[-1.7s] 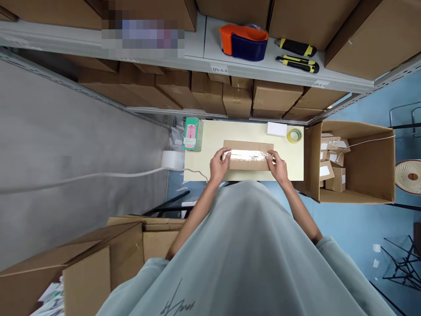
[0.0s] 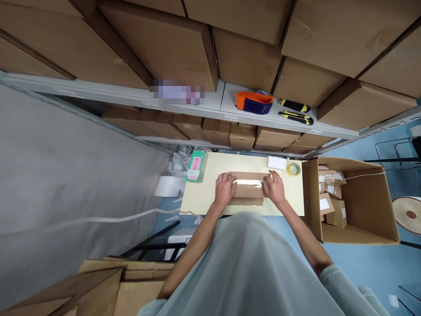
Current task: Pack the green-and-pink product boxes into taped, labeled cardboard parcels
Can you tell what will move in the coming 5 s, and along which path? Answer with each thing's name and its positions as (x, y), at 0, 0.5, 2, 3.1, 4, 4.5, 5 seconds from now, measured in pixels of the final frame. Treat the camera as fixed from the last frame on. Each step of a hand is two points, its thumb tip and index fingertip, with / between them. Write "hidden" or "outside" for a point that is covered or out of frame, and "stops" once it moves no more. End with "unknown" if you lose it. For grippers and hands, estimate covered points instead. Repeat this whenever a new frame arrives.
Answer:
orange and blue tape dispenser: (255, 103) (252, 103) (264, 191) (258, 196) (248, 183) stops
left hand: (235, 181)/(238, 178) (238, 117)/(237, 108) (239, 199)/(246, 188) (223, 189)/(223, 190) (231, 183)/(228, 184) (229, 184)/(228, 180) (244, 198)/(236, 173)
right hand: (264, 180)/(263, 178) (246, 107)/(256, 99) (266, 200)/(266, 195) (260, 202)/(268, 200) (246, 190)/(255, 186) stops

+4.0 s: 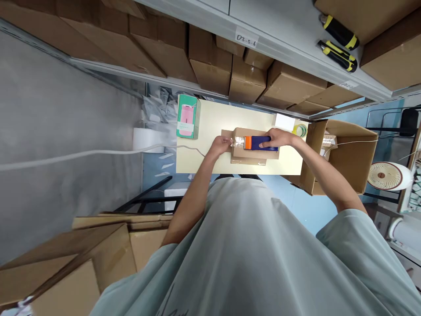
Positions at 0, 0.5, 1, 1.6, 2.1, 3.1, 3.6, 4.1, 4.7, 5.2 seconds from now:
small cardboard shipping box: (251, 147) (251, 147) (254, 149) (255, 147) (257, 147) stops
orange and blue tape dispenser: (260, 143) (261, 144) (260, 145) (273, 148) (306, 149) (297, 148) (291, 149) (301, 141) (289, 13) (294, 17)
left hand: (235, 142)/(232, 142) (232, 143)/(231, 138) (250, 159)/(240, 130) (251, 159)/(244, 129) (253, 159)/(242, 129) (253, 159)/(242, 129) (258, 159)/(244, 129) (295, 141)/(289, 121) (283, 15)/outside (256, 92)/(249, 71)
right hand: (257, 150)/(266, 147) (256, 152)/(265, 148) (257, 150)/(264, 147) (270, 156)/(276, 153) (305, 154)/(307, 156) (295, 153)/(300, 153) (291, 153)/(291, 151) (301, 149)/(300, 144) (292, 23)/(293, 13) (300, 89)/(305, 69)

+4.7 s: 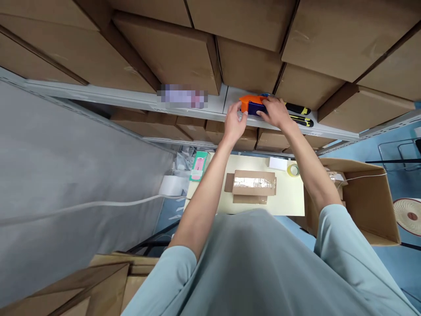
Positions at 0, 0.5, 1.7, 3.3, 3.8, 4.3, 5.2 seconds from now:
small cardboard shipping box: (253, 185) (253, 185) (254, 183) (252, 182) (252, 184) (252, 187) (212, 214)
left hand: (248, 109)/(245, 101) (241, 147)/(237, 135) (238, 176)/(237, 178) unknown
right hand: (256, 110)/(259, 104) (269, 142)/(273, 129) unknown

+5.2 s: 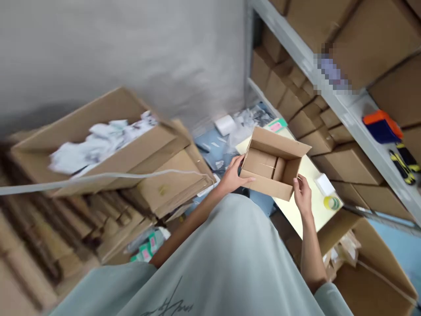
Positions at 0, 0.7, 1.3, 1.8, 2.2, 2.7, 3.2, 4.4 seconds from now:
small cardboard shipping box: (271, 164) (154, 207) (140, 200) (148, 194) (150, 193) (157, 192) (157, 190) (133, 204)
crumpled paper wad: hidden hidden hidden hidden (82, 146) (151, 188) (149, 194) (149, 194)
crumpled paper wad: hidden hidden hidden hidden hidden hidden (71, 154) (152, 200)
left hand: (255, 179)/(246, 155) (132, 235)/(120, 227) (115, 225)/(123, 215) (115, 222)/(123, 214) (119, 220)/(126, 213) (127, 216)/(130, 211) (125, 213)/(127, 209) (112, 218)/(115, 208)
right hand: (296, 179)/(295, 175) (186, 193)/(191, 183) (160, 185)/(173, 175) (86, 160)/(82, 153) (65, 158)/(71, 153) (132, 193)/(135, 188) (76, 162)/(69, 153) (92, 168)/(95, 163)

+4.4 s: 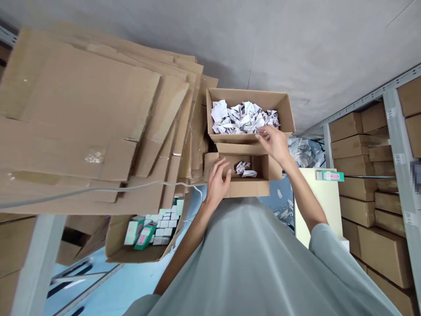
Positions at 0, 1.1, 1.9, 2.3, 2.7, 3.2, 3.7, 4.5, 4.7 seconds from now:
small cardboard shipping box: (243, 169) (245, 168) (243, 169) (261, 181) (307, 213) (315, 219) (322, 219) stops
crumpled paper wad: (242, 167) (242, 167) (242, 167) (260, 176) (308, 207) (317, 217) (313, 213) stops
crumpled paper wad: (249, 174) (249, 174) (249, 174) (265, 187) (306, 218) (312, 223) (307, 219) stops
crumpled paper wad: hidden (263, 118) (229, 173) (247, 178) (298, 201) (312, 208) (309, 206) stops
left hand: (228, 170)/(230, 163) (224, 168)/(227, 162) (223, 176)/(219, 162) (236, 180)/(239, 169) (295, 198)/(301, 193) (312, 203)/(317, 201) (322, 191)/(324, 187) (318, 180)/(323, 173) (317, 181)/(323, 174)
right hand: (256, 136)/(253, 133) (255, 118)/(254, 112) (269, 174)/(269, 169) (285, 196)/(285, 189) (320, 240)/(321, 234) (325, 245)/(323, 239) (348, 238)/(348, 237) unknown

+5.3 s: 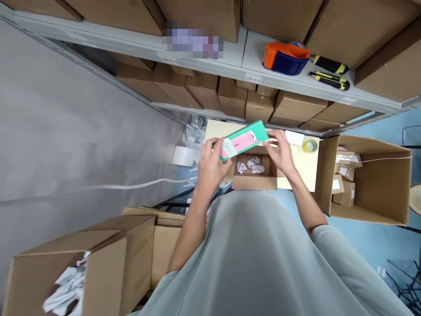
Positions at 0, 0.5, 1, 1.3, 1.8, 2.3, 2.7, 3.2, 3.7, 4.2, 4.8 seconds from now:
small cardboard shipping box: (255, 169) (255, 169) (255, 165) (254, 165) (251, 166) (218, 188) (181, 254) (162, 274) (160, 275) (168, 266) (169, 266)
green-and-pink product box: (243, 140) (258, 164) (257, 160) (257, 160) (251, 161) (215, 181) (177, 246) (157, 269) (153, 271) (158, 266) (157, 264)
crumpled paper wad: (258, 169) (258, 169) (258, 169) (258, 169) (253, 172) (230, 185) (200, 231) (183, 251) (179, 254) (183, 248) (183, 247)
crumpled paper wad: (241, 168) (241, 168) (241, 168) (241, 168) (235, 170) (211, 199) (191, 256) (176, 274) (172, 276) (174, 272) (175, 270)
left hand: (227, 162)/(225, 139) (241, 172)/(249, 161) (242, 167)/(245, 157) (240, 173)/(234, 163) (229, 173)/(230, 166) (201, 215)/(199, 205) (183, 284)/(176, 274) (167, 301)/(163, 293) (165, 302)/(159, 294) (162, 304)/(157, 299) (161, 301)/(155, 297)
right hand: (264, 141)/(261, 133) (272, 171)/(269, 169) (276, 168)/(273, 164) (274, 173)/(275, 167) (272, 172)/(271, 167) (243, 178)/(240, 168) (198, 226)/(191, 216) (169, 252)/(166, 242) (167, 257)/(165, 247) (65, 286)/(61, 279) (59, 280)/(43, 282)

